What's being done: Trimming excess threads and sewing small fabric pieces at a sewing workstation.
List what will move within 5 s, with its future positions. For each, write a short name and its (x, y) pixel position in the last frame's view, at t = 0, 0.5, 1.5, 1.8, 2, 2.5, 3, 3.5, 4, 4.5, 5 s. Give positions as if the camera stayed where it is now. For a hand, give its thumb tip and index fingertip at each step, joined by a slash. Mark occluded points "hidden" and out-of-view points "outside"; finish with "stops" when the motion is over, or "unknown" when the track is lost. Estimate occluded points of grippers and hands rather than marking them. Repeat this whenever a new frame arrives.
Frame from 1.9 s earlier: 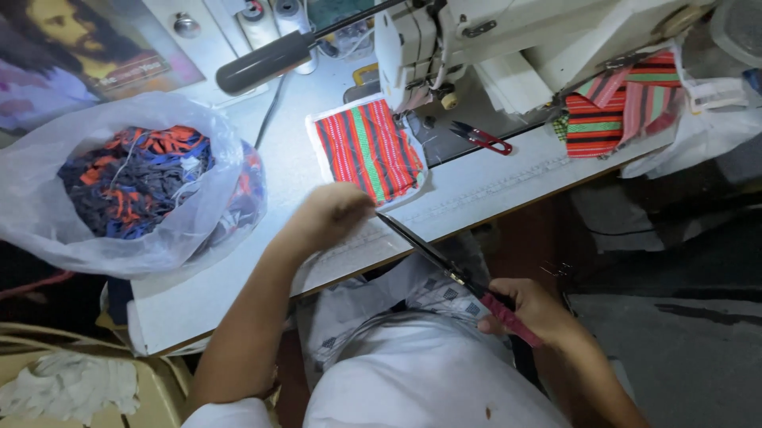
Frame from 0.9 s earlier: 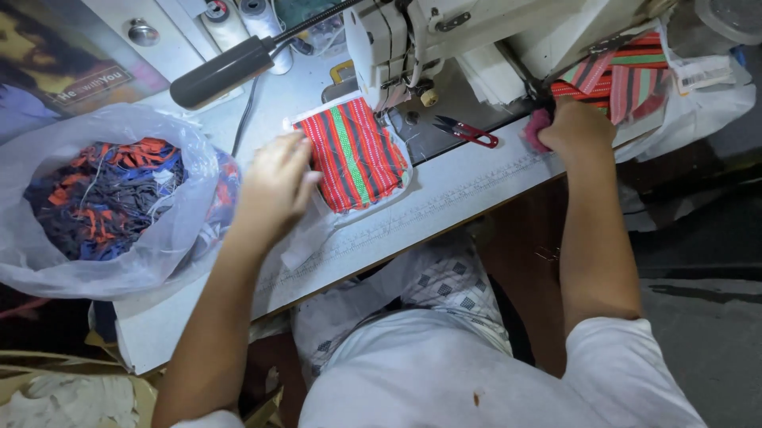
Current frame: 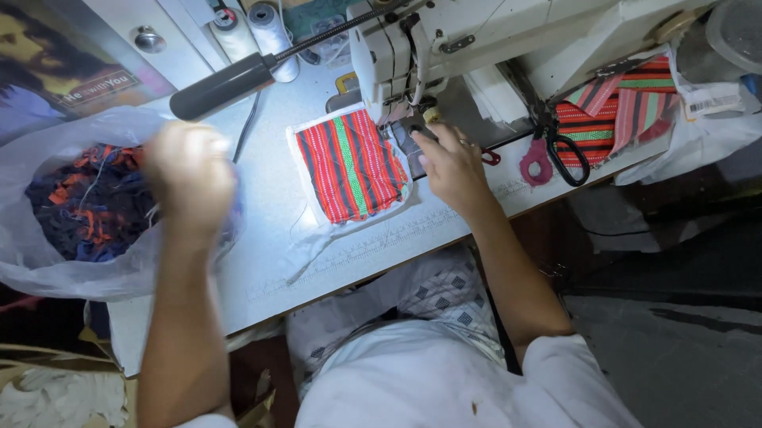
small red thread snips: (487, 156) (487, 156) (476, 152) (422, 169) (411, 173) (434, 186) (414, 188) (462, 171) (468, 167) (494, 86) (483, 105)
left hand: (217, 138)/(221, 138) (124, 193)/(118, 158) (388, 164)/(385, 164) (389, 164)/(387, 164) (390, 165)/(388, 165) (395, 190)/(398, 185) (392, 185)/(395, 184) (344, 169)/(342, 169) (383, 176)/(381, 177) (385, 162)/(382, 159) (369, 152)/(364, 153)
right hand: (421, 153)/(413, 138) (443, 159)/(439, 162) (484, 158)/(474, 144) (422, 174)/(426, 162) (415, 169)/(422, 171) (437, 191)/(439, 180) (425, 188)/(429, 187) (457, 177)/(466, 167) (464, 171)/(471, 162) (495, 100)/(502, 80) (460, 166)/(462, 145)

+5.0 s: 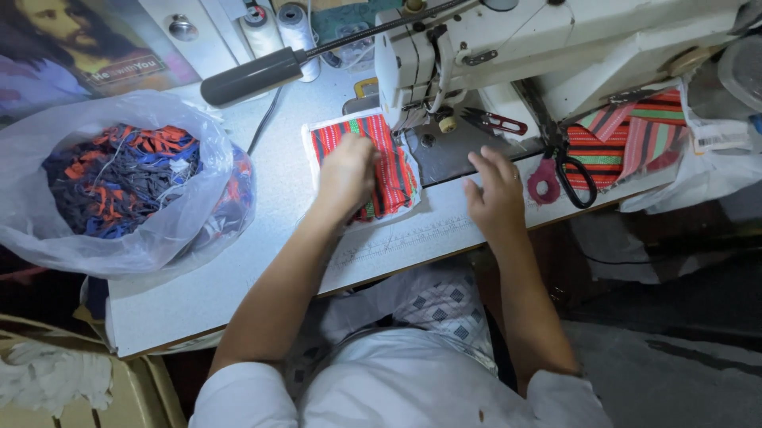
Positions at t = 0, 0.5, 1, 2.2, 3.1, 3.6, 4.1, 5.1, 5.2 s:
left hand: (379, 155)/(373, 157) (119, 192)/(126, 167) (320, 180)/(323, 173) (406, 199)/(402, 161) (380, 171)/(379, 178) (392, 183)/(398, 161) (395, 198)/(400, 162) (394, 191)/(400, 159) (395, 190)/(401, 163)
right hand: (467, 177)/(471, 156) (441, 204)/(450, 167) (448, 194)/(459, 168) (439, 249)/(432, 235) (416, 187)/(416, 181) (419, 183)/(414, 176) (413, 185)/(413, 173) (414, 170)/(417, 173) (415, 167)/(419, 173)

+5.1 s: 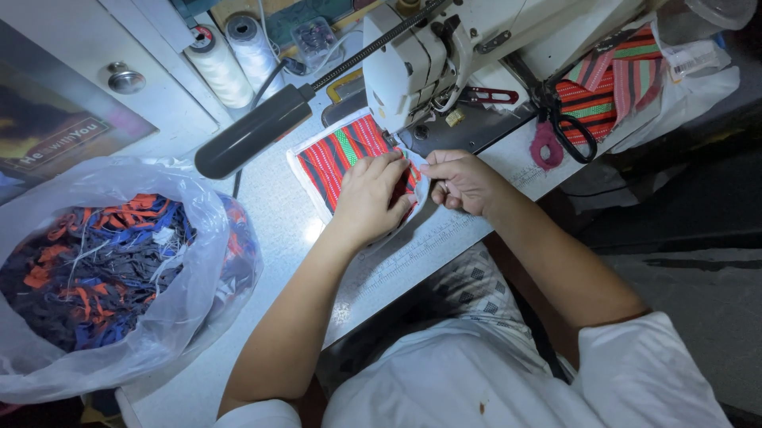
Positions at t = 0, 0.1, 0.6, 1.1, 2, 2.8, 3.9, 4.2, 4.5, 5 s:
left hand: (410, 199)/(406, 163) (410, 198)/(408, 167) (411, 206)/(412, 174) (413, 198)/(408, 163) (395, 181)/(394, 170) (414, 200)/(416, 172) (398, 179)/(391, 155) (399, 191)/(402, 178) (396, 182)/(397, 159) (394, 183)/(398, 158)
right hand: (422, 170)/(426, 173) (422, 167)/(427, 172) (440, 176)/(436, 171) (420, 175)/(424, 177) (426, 187)/(418, 185) (435, 177)/(422, 168) (426, 196)/(416, 181) (427, 199)/(418, 182) (432, 194)/(420, 177) (438, 187)/(421, 171)

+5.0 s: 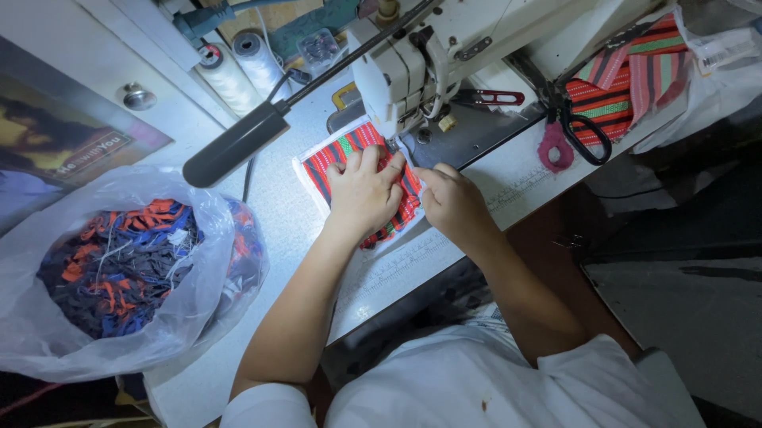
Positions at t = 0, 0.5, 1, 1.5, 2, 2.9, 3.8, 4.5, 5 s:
left hand: (393, 184)/(398, 159) (392, 187)/(394, 160) (398, 187)/(399, 159) (396, 184)/(401, 156) (408, 200)/(409, 173) (420, 228)/(421, 191) (411, 210)/(409, 178) (409, 207)/(409, 176) (406, 203)/(407, 172)

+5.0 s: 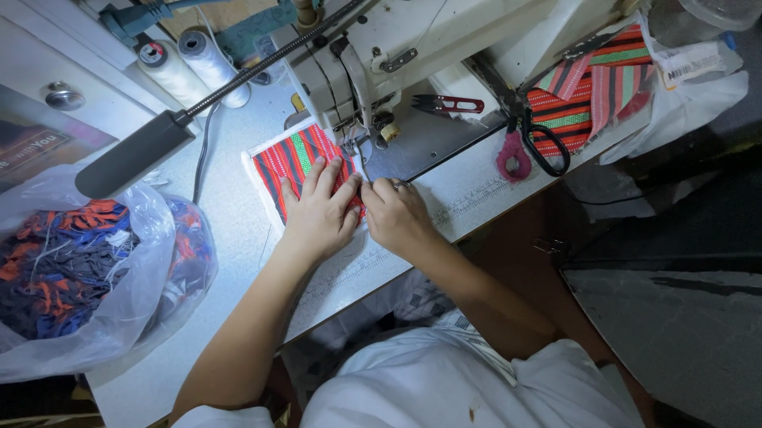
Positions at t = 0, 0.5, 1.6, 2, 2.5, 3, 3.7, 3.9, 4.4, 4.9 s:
red striped fabric piece with white edging: (310, 180) (304, 172) (303, 172) (302, 171) (297, 166) (291, 157) stops
left hand: (355, 211)/(357, 180) (354, 201)/(354, 172) (354, 212)/(367, 188) (352, 210)/(364, 189) (352, 203)/(359, 185) (345, 194)/(353, 175) (299, 177)/(301, 161) (286, 171)/(289, 154) (309, 188)/(313, 166) (338, 193)/(345, 172)
right hand: (369, 200)/(360, 189) (369, 189)/(361, 179) (379, 188)/(361, 179) (376, 187)/(361, 180) (369, 182)/(356, 174) (358, 170)/(351, 166) (378, 162)/(363, 151) (376, 160)/(363, 151) (378, 163)/(361, 154) (366, 175)/(368, 173)

